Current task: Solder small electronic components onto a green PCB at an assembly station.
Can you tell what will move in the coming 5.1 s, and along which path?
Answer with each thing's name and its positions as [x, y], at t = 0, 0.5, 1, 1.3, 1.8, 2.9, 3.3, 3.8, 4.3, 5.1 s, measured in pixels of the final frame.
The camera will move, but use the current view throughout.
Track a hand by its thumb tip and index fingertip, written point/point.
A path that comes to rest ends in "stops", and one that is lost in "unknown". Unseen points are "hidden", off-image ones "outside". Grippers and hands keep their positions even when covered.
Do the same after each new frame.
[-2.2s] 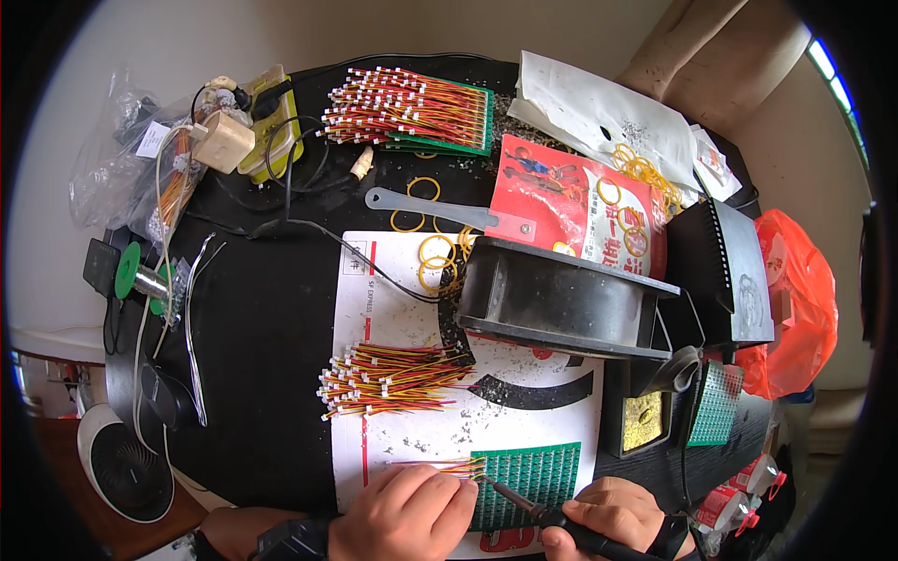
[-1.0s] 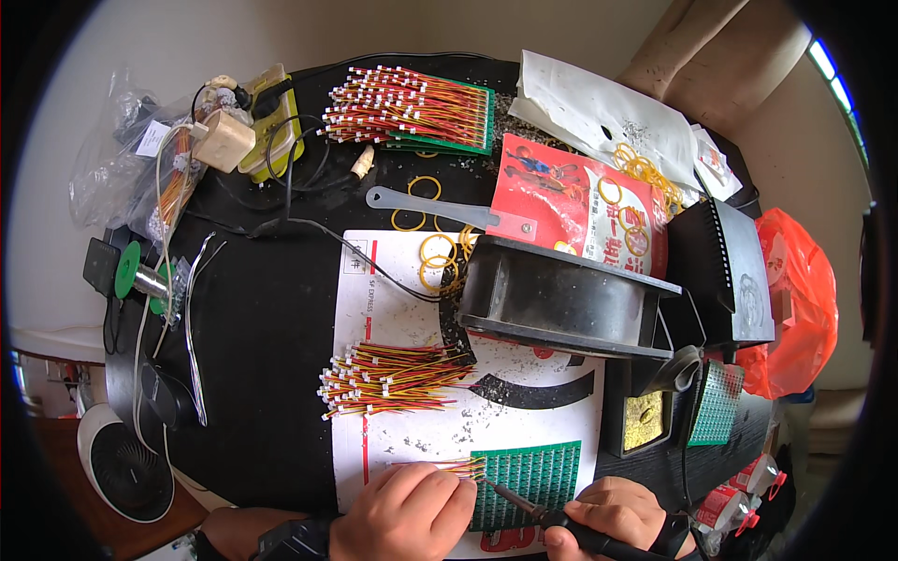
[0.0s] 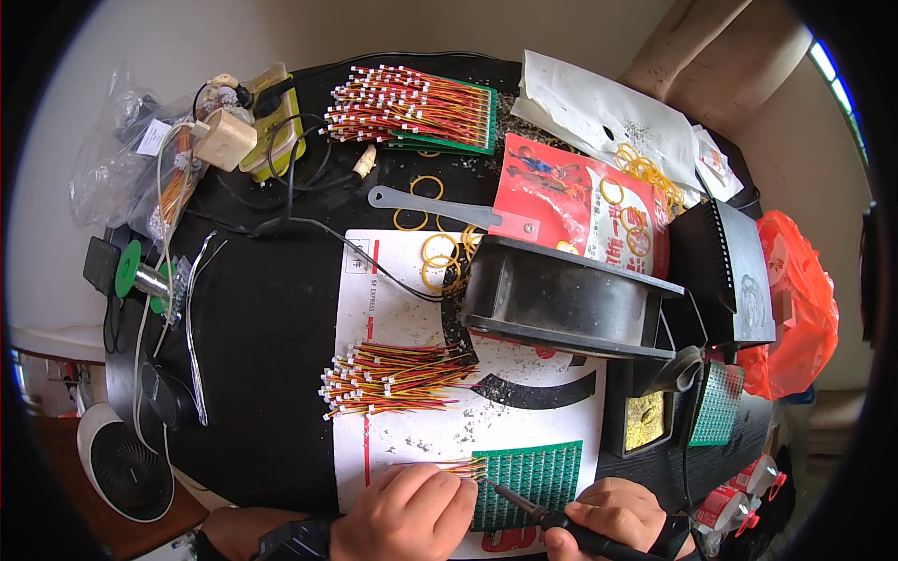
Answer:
black soldering iron: [563, 523] [565, 522] [560, 524] [564, 528] [591, 523] [610, 518] [585, 518] [584, 519] [569, 516] [558, 516]
red-yellow wire with white connector: [464, 477] [461, 476] [465, 477] [460, 477] hidden [428, 471] hidden hidden hidden hidden
red-yellow wire with white connector: hidden hidden hidden hidden hidden [284, 412] [434, 517] [461, 494] [460, 469] [463, 467]
left hand: [457, 500]/[464, 483] [456, 500]/[463, 483] [457, 501]/[461, 484] [456, 502]/[460, 485] [459, 488]/[471, 473] [284, 424]/[285, 420] [444, 497]/[442, 495] [452, 494]/[460, 486] [458, 488]/[469, 476] [457, 488]/[472, 474]
right hand: [544, 525]/[574, 514] [549, 526]/[579, 514] [541, 529]/[570, 514] [553, 537]/[579, 520] [585, 532]/[606, 510] [604, 528]/[622, 493] [563, 525]/[589, 498] [574, 523]/[592, 503] [556, 518]/[584, 508] [546, 519]/[574, 514]

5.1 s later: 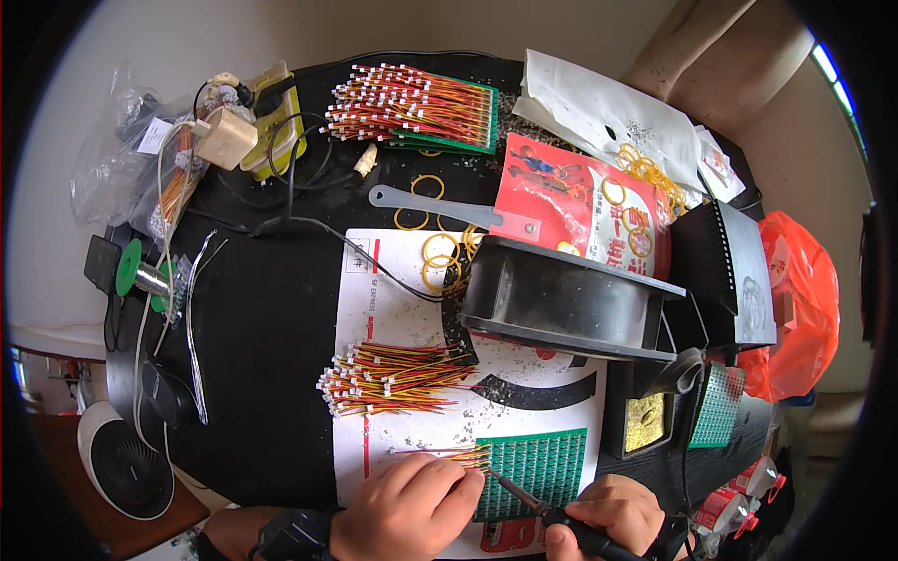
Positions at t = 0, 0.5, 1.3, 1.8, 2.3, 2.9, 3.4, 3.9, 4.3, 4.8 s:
black soldering iron: [564, 520] [575, 525] [563, 520] [586, 521] [567, 520] [565, 518] [570, 519] [566, 519] [565, 517] [576, 522]
right hand: [552, 523]/[581, 518] [558, 529]/[587, 521] [553, 527]/[583, 520] [575, 530]/[600, 512] [555, 519]/[583, 512] [554, 519]/[583, 512] [561, 519]/[587, 514] [556, 518]/[584, 512] [555, 518]/[584, 512] [566, 518]/[593, 515]

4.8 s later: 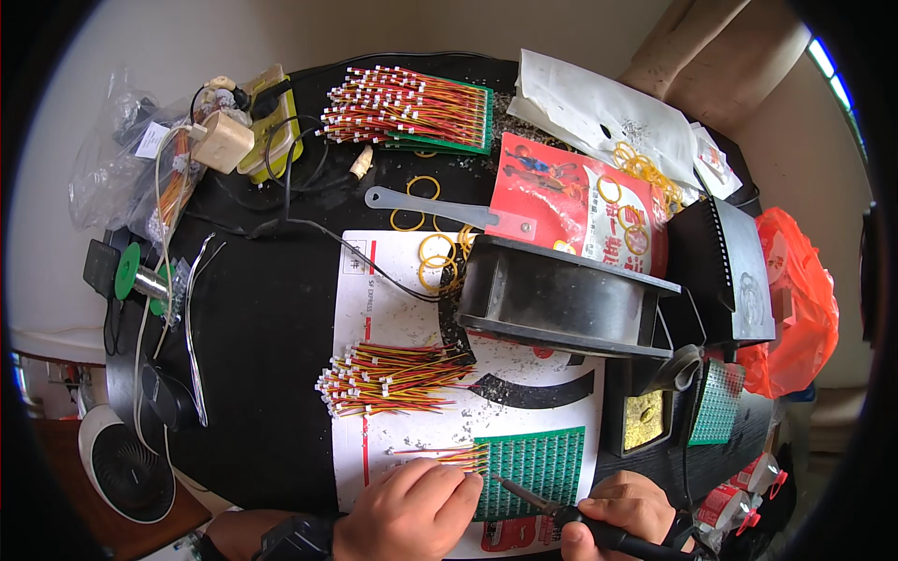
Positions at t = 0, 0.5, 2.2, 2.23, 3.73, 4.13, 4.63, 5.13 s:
black soldering iron: [577, 520] [566, 517] [712, 432] [687, 427] [611, 516] [580, 530] stops
red-yellow wire with white connector: [469, 471] [468, 470] [440, 479] [440, 479] hidden hidden hidden hidden
red-yellow wire with white connector: hidden hidden hidden hidden [425, 483] [469, 498] [470, 476] [470, 476]
left hand: [463, 495]/[471, 481] [464, 493]/[472, 481] [299, 392]/[300, 379] [298, 389]/[299, 376] [427, 484]/[438, 477] [450, 494]/[473, 487] [462, 503]/[469, 487] [462, 501]/[470, 489]
right hand: [566, 517]/[593, 514] [557, 515]/[584, 508] [665, 456]/[687, 431] [665, 456]/[686, 431] [592, 538]/[631, 506] [560, 534]/[587, 516] stops

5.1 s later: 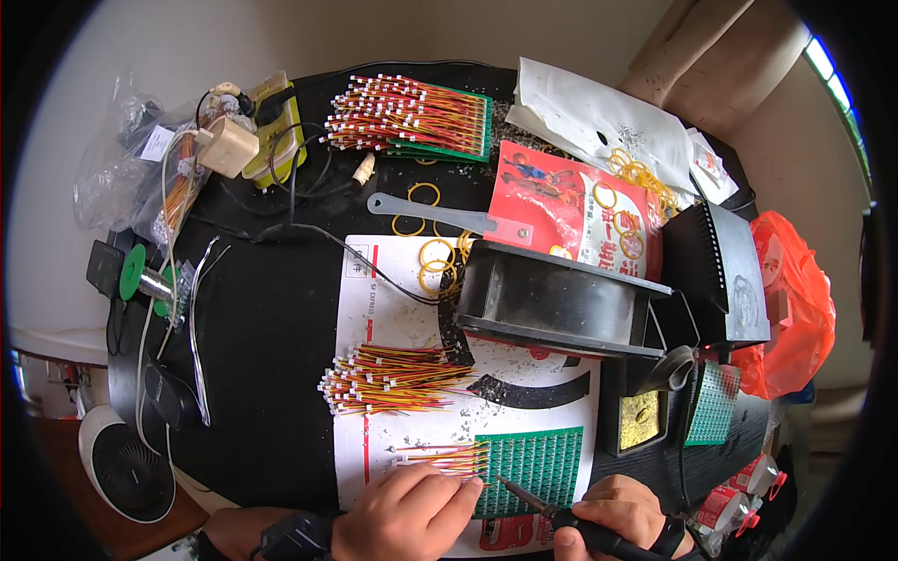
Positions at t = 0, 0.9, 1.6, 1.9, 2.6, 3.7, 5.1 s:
black soldering iron: [574, 523] [561, 521] [570, 522] [565, 522] [559, 521] [559, 520] [624, 522]
red-yellow wire with white connector: [469, 475] [468, 474] [466, 474] [470, 476] [468, 478] [467, 477] [434, 486]
left hand: [461, 501]/[469, 488] [461, 495]/[469, 483] [458, 495]/[466, 482] [465, 496]/[470, 482] [461, 498]/[470, 487] [464, 496]/[469, 485] [362, 412]/[364, 407]
right hand: [561, 526]/[585, 512] [546, 525]/[575, 514] [553, 527]/[584, 519] [550, 526]/[582, 516] [544, 527]/[576, 515] [544, 526]/[576, 517] [615, 523]/[627, 500]

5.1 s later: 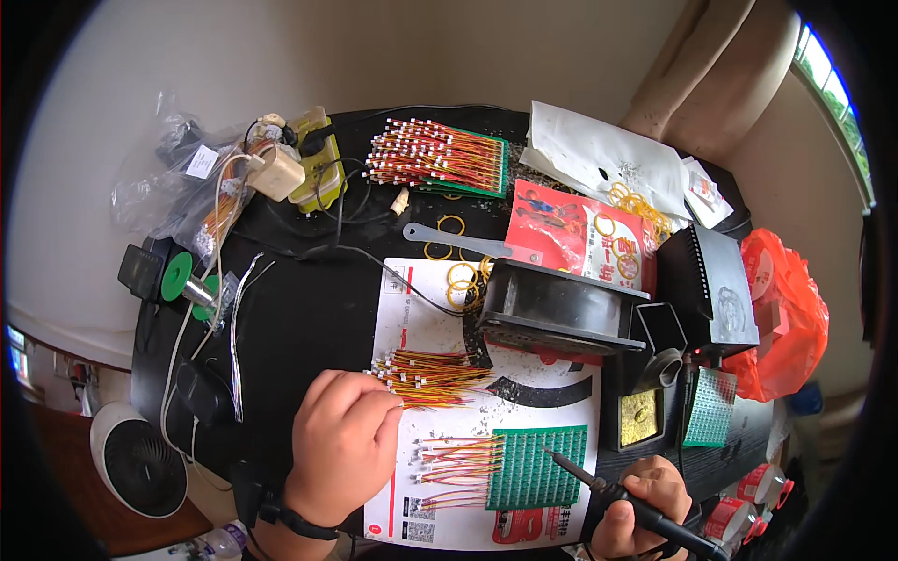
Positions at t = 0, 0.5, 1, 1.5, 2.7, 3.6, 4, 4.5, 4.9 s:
black soldering iron: [627, 503] [630, 505] [633, 490] [587, 511] [569, 510] stops
red-yellow wire with white connector: [418, 405] [410, 414] [448, 476] [485, 490] [484, 474] stops
left hand: [393, 410]/[396, 404] [400, 428]/[393, 436] [465, 477]/[464, 468] [469, 486]/[485, 480] [477, 497]/[490, 481] [478, 497]/[493, 479] [477, 499]/[484, 487] stops
right hand: [618, 504]/[629, 484] [619, 504]/[631, 480] [622, 512]/[628, 468] [577, 512]/[582, 505] [563, 511]/[559, 512] [568, 513]/[565, 515] [567, 510]/[559, 514] [557, 510]/[572, 502] [566, 510]/[557, 516]

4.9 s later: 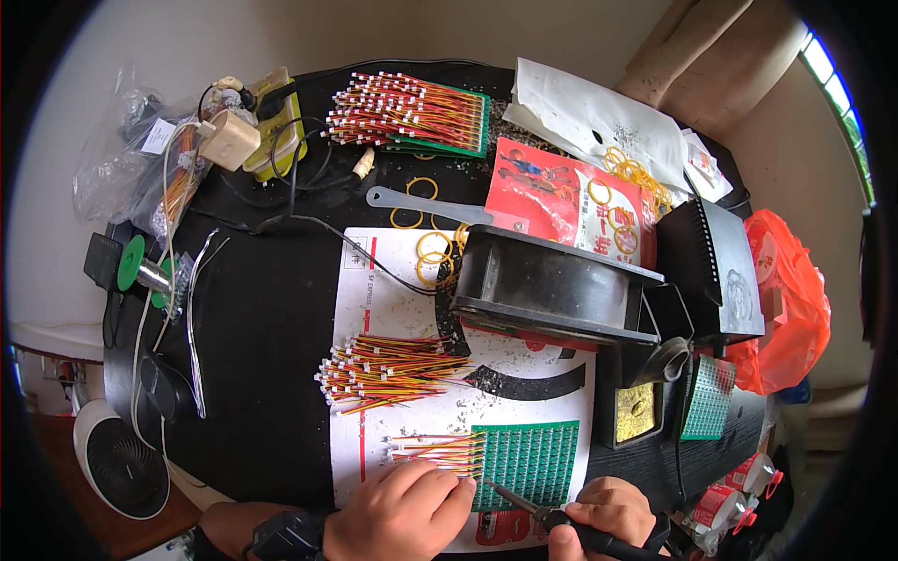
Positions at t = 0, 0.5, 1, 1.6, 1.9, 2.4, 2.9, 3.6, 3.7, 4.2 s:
black soldering iron: [568, 523] [566, 524] [566, 522] [583, 528] [571, 523] [592, 525] [597, 529] [593, 527] [593, 527] [581, 529]
red-yellow wire with white connector: [464, 477] [471, 479] [471, 477] [473, 479] [470, 477] [437, 483] [437, 483] hidden hidden hidden
red-yellow wire with white connector: hidden hidden hidden hidden hidden [390, 403] [388, 407] [443, 486] [453, 488] [471, 484]
left hand: [461, 502]/[468, 487] [461, 499]/[469, 488] [462, 501]/[470, 487] [461, 503]/[471, 488] [461, 501]/[471, 486] [361, 422]/[355, 411] [338, 416]/[333, 416] [440, 483]/[455, 475] [444, 482]/[461, 475] [464, 504]/[480, 489]
right hand: [562, 519]/[552, 531] [555, 520]/[573, 517] [553, 520]/[573, 516] [575, 517]/[568, 534] [569, 515]/[564, 527] [586, 513]/[584, 515] [581, 518]/[592, 511] [580, 517]/[572, 525] [581, 516]/[571, 525] [574, 516]/[568, 535]

